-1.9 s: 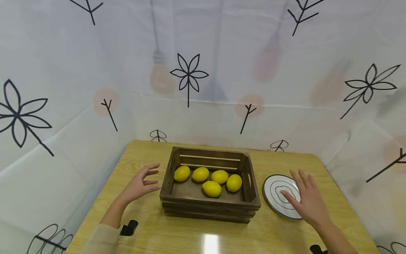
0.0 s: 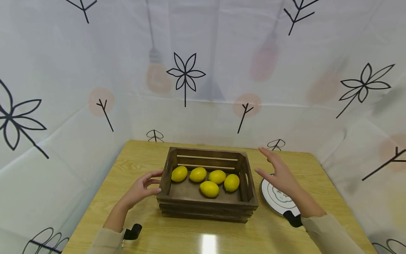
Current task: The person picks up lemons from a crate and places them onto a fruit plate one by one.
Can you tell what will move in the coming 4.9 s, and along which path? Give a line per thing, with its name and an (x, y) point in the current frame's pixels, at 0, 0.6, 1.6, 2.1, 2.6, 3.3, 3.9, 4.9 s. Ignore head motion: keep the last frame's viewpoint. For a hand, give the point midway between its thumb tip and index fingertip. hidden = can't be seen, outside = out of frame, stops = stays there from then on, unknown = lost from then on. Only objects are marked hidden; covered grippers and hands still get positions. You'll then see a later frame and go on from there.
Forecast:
right hand: (264, 159) (256, 154) (239, 145) (230, 144) (218, 150) (210, 165) (210, 180) (212, 192)

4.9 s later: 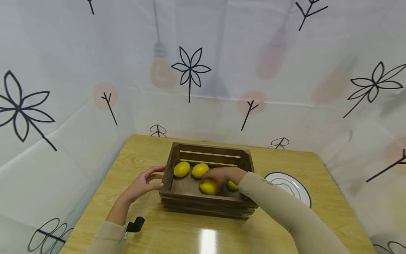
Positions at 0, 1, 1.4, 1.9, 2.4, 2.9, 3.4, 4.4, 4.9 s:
yellow lemon: (209, 186) (206, 168) (206, 157) (214, 150) (230, 147) (240, 148) (250, 150) (269, 159) (276, 165)
right hand: (214, 189) (211, 168) (212, 158) (220, 149) (237, 146) (247, 147) (258, 149) (278, 160) (285, 166)

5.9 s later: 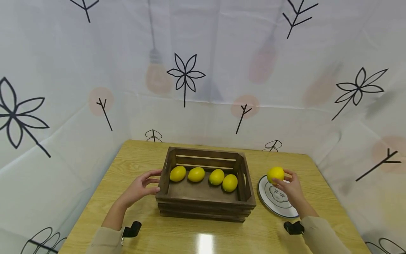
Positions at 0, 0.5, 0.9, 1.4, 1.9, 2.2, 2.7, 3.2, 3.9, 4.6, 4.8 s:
yellow lemon: (275, 176) (273, 179) (270, 180) (271, 181) (272, 183) stops
right hand: (284, 175) (282, 178) (279, 179) (280, 180) (284, 182) (285, 180) (280, 172) (273, 165) (260, 154) (251, 146) (247, 144)

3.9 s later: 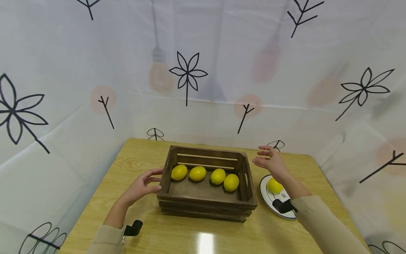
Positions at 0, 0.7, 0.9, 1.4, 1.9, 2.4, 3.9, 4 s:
right hand: (262, 154) (253, 146) (249, 144) (239, 141) (229, 142) (219, 149) (205, 173) (204, 174)

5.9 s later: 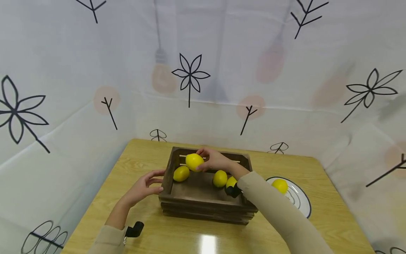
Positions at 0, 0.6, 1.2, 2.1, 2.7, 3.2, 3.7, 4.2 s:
yellow lemon: (195, 162) (207, 149) (226, 145) (252, 155) (267, 161) (282, 165) (293, 171) (298, 178)
right hand: (202, 163) (215, 149) (234, 146) (261, 156) (277, 162) (292, 167) (303, 172) (307, 180)

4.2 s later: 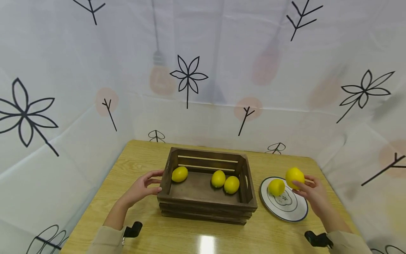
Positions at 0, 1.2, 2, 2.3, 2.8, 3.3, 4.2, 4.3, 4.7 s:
yellow lemon: (295, 178) (288, 187) (287, 185) (288, 187) (288, 187) (288, 187) (288, 187) (288, 187) hidden
right hand: (304, 180) (298, 187) (300, 185) (303, 180) (295, 172) (283, 162) (265, 152) (263, 151) (256, 149)

